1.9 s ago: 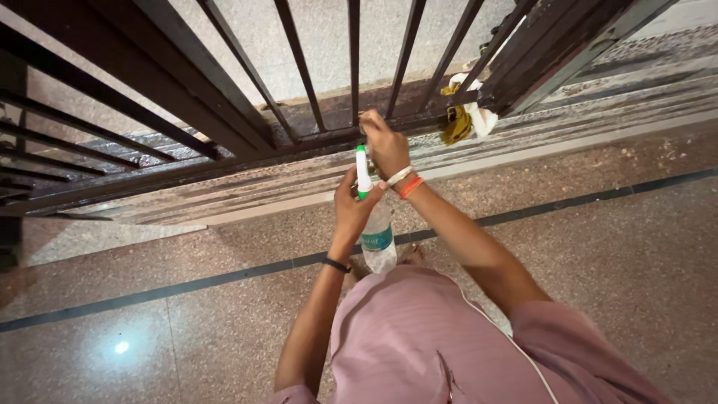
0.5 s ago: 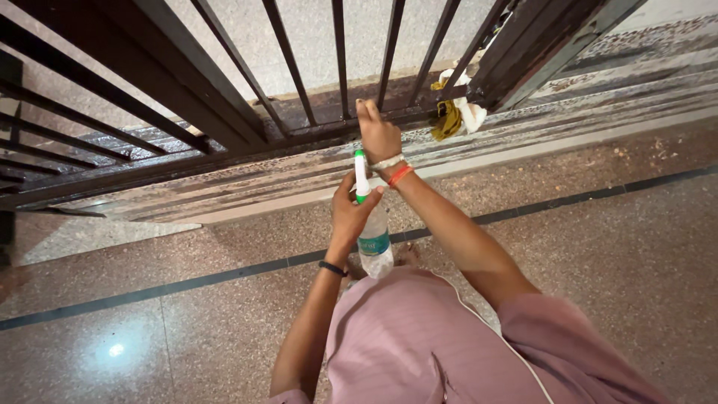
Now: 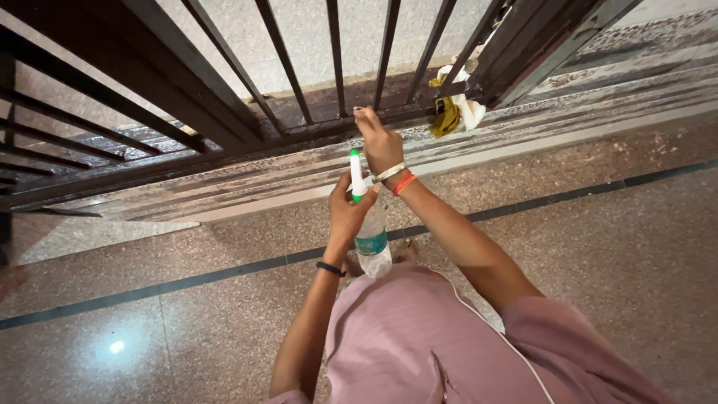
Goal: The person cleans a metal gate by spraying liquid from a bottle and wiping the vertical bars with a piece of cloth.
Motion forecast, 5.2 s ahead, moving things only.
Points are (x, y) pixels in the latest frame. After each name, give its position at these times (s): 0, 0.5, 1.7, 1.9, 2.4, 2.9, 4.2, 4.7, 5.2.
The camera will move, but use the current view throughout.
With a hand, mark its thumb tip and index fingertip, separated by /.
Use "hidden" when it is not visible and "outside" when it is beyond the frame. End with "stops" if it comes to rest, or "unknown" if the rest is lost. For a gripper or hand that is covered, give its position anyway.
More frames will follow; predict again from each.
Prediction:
clear spray bottle with white and green nozzle: (368, 222) (364, 225) (359, 230) (360, 228) (364, 230) (363, 228) (340, 225) (355, 222) (363, 224)
small beige wiping cloth: (358, 110) (350, 106) (358, 105) (349, 106) (353, 109) (356, 108) (325, 116) (323, 112) (382, 119)
left hand: (378, 187)/(363, 168) (369, 190)/(358, 175) (365, 196)/(350, 177) (367, 193)/(354, 178) (372, 196)/(360, 178) (372, 193)/(359, 176) (341, 191)/(328, 174) (360, 190)/(346, 171) (367, 191)/(353, 174)
right hand: (367, 130)/(357, 114) (359, 115)/(347, 104) (362, 117)/(359, 105) (352, 116)/(346, 109) (359, 120)/(354, 109) (362, 121)/(355, 109) (333, 133)/(325, 118) (331, 129)/(325, 114) (382, 124)/(378, 116)

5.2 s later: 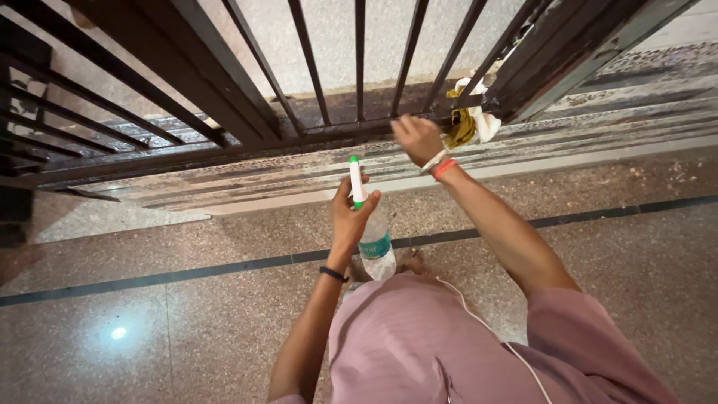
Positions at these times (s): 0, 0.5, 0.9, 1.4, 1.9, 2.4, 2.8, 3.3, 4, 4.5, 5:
clear spray bottle with white and green nozzle: (371, 226) (376, 222) (372, 221) (374, 226) (382, 227) (391, 228) (396, 230) (390, 229) stops
small beige wiping cloth: (396, 123) (365, 100) (369, 108) (369, 107) (367, 109) (418, 114) (398, 114) (404, 105) (407, 105) (397, 106) (412, 126)
left hand: (377, 193)/(365, 176) (383, 189)/(369, 172) (379, 188)/(366, 169) (380, 192)/(364, 172) (389, 194)/(377, 175) (401, 195)/(389, 180) (407, 196)/(394, 178) (399, 195)/(385, 176) (397, 198)/(384, 179) (400, 197)/(389, 182) (397, 197)/(383, 178)
right hand: (396, 129)/(392, 120) (370, 119)/(362, 104) (378, 125)/(369, 112) (373, 119)/(364, 109) (377, 120)/(365, 112) (420, 124)/(417, 115) (401, 116)/(395, 105) (407, 121)/(402, 111) (408, 116)/(401, 105) (402, 116)/(395, 109) (416, 137)/(410, 128)

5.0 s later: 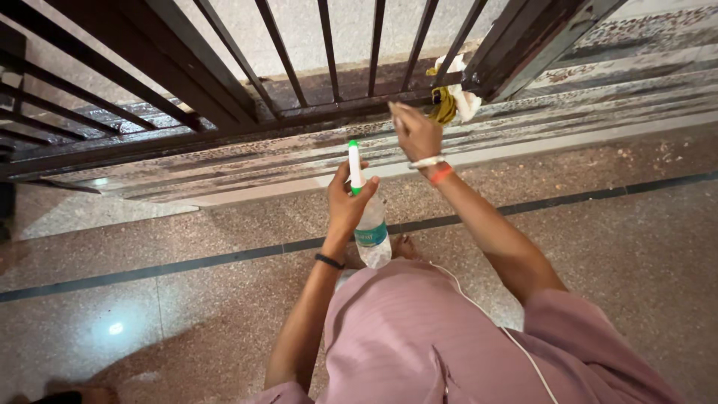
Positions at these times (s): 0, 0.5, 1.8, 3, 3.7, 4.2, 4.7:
clear spray bottle with white and green nozzle: (367, 214) (366, 215) (348, 218) (337, 211) (344, 195) (328, 209) (317, 206)
small beige wiping cloth: (393, 108) hidden hidden (377, 95) (363, 107) (342, 112) (323, 114)
bunch of yellow and white rags: (453, 101) (446, 97) (398, 156) (250, 321) (250, 321) (250, 321) hidden
left hand: (376, 179)/(363, 161) (376, 180)/(365, 168) (354, 183)/(343, 167) (348, 176)/(333, 156) (355, 158)/(343, 146) (337, 175)/(325, 163) (325, 174)/(313, 156)
right hand: (397, 119)/(390, 110) (442, 98)/(464, 88) (400, 166)/(402, 160) (378, 104)/(381, 85) (365, 115)/(366, 97) (345, 112)/(346, 102) (329, 123)/(322, 110)

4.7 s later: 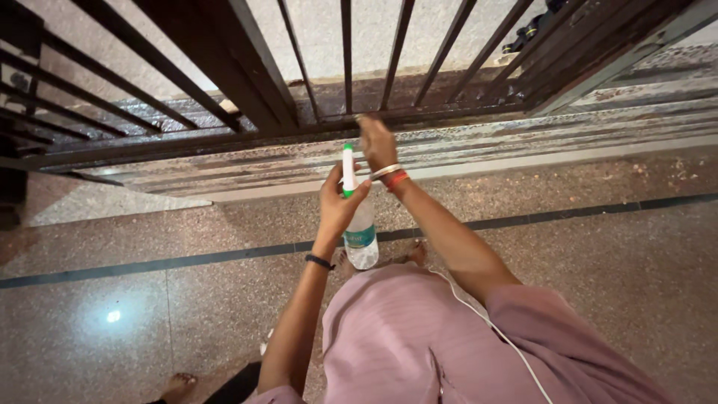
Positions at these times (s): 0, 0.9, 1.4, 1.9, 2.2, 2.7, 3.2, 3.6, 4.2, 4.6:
clear spray bottle with white and green nozzle: (357, 215) (351, 209) (357, 209) (361, 212) (353, 214) (341, 225) (355, 218) (366, 213) (361, 216) (349, 216)
small beige wiping cloth: (362, 121) (386, 116) (381, 120) (361, 96) (360, 103) (363, 100) (360, 100) (357, 103) (362, 106) (363, 105)
left hand: (368, 183)/(355, 164) (361, 175)/(349, 159) (368, 176)/(355, 157) (375, 180)/(361, 160) (366, 184)/(353, 163) (358, 195)/(346, 171) (370, 186)/(355, 161) (376, 179)/(360, 158) (372, 183)/(357, 161) (365, 185)/(352, 161)
right hand: (367, 130)/(362, 117) (391, 130)/(384, 112) (386, 127)/(379, 113) (366, 112)/(360, 92) (363, 115)/(359, 103) (364, 114)/(361, 101) (365, 116)/(359, 102) (369, 126)/(355, 102) (372, 128)/(358, 102) (373, 125)/(363, 99)

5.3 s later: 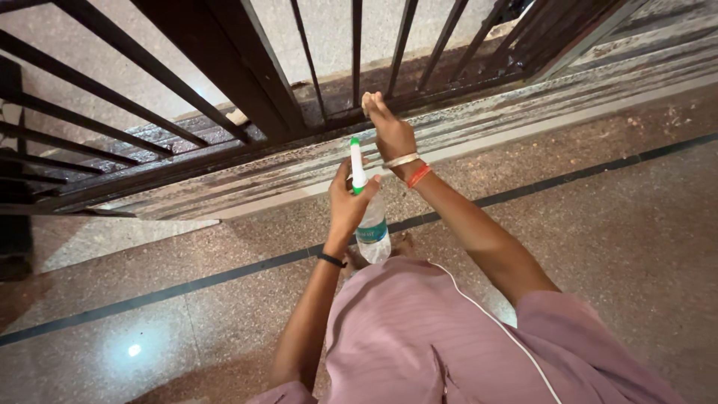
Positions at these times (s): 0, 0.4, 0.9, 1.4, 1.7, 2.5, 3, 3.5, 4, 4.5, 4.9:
clear spray bottle with white and green nozzle: (368, 211) (367, 209) (362, 213) (359, 212) (357, 211) (351, 210) (354, 207) (354, 207) (361, 195) (356, 175) (362, 166)
small beige wiping cloth: (368, 101) (371, 98) (370, 107) (379, 103) (373, 106) (378, 105) (401, 92) (370, 102) (368, 102) (368, 99) (372, 95)
left hand: (378, 177)/(363, 158) (375, 176)/(362, 158) (369, 179)/(356, 162) (367, 178)/(354, 161) (365, 176)/(351, 159) (360, 176)/(346, 159) (364, 174)/(351, 156) (366, 173)/(353, 156) (369, 159)/(362, 148) (371, 145)/(356, 122) (377, 138)/(354, 100)
right hand: (384, 120)/(367, 93) (370, 104)/(368, 86) (379, 112)/(384, 103) (376, 115)/(380, 91) (383, 107)/(379, 93) (380, 102)/(391, 92) (378, 98)/(390, 108) (371, 107)/(382, 94) (366, 115)/(367, 95) (374, 108)/(364, 89) (371, 115)/(361, 90)

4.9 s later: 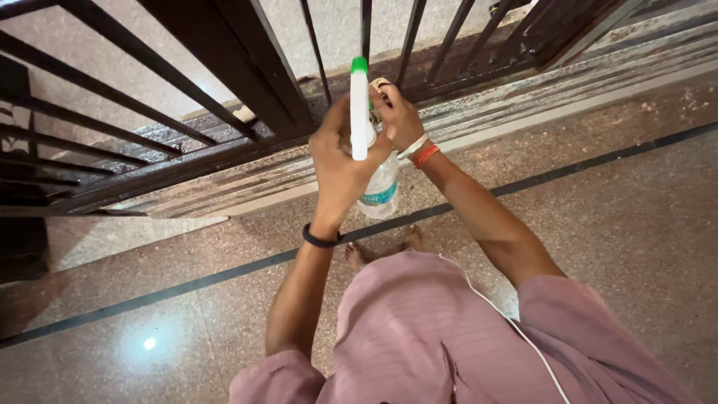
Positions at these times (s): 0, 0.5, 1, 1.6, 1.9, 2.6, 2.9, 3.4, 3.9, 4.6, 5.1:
clear spray bottle with white and green nozzle: (372, 163) (366, 155) (366, 187) (370, 139) (370, 127) (365, 168) (372, 165) (384, 164) (360, 169) (361, 178) (364, 184)
small beige wiping cloth: (379, 89) (379, 86) (379, 90) (383, 82) (379, 69) (365, 20) outside (360, 39) (354, 15) (359, 38) hidden
left hand: (388, 133)/(363, 95) (386, 115)/(366, 70) (386, 151)/(364, 120) (394, 108)/(365, 59) (396, 99)/(366, 40) (357, 133)/(342, 94) (358, 139)/(350, 93) (406, 145)/(370, 99) (376, 149)/(358, 99) (379, 151)/(364, 113) (381, 153)/(363, 119)
right hand: (379, 109)/(368, 83) (381, 101)/(375, 79) (385, 98)/(374, 79) (372, 115)/(371, 93) (379, 99)/(379, 73) (366, 19)/(358, 1) outside (367, 46)/(358, 33) (363, 10)/outside (369, 30)/(358, 23) unknown

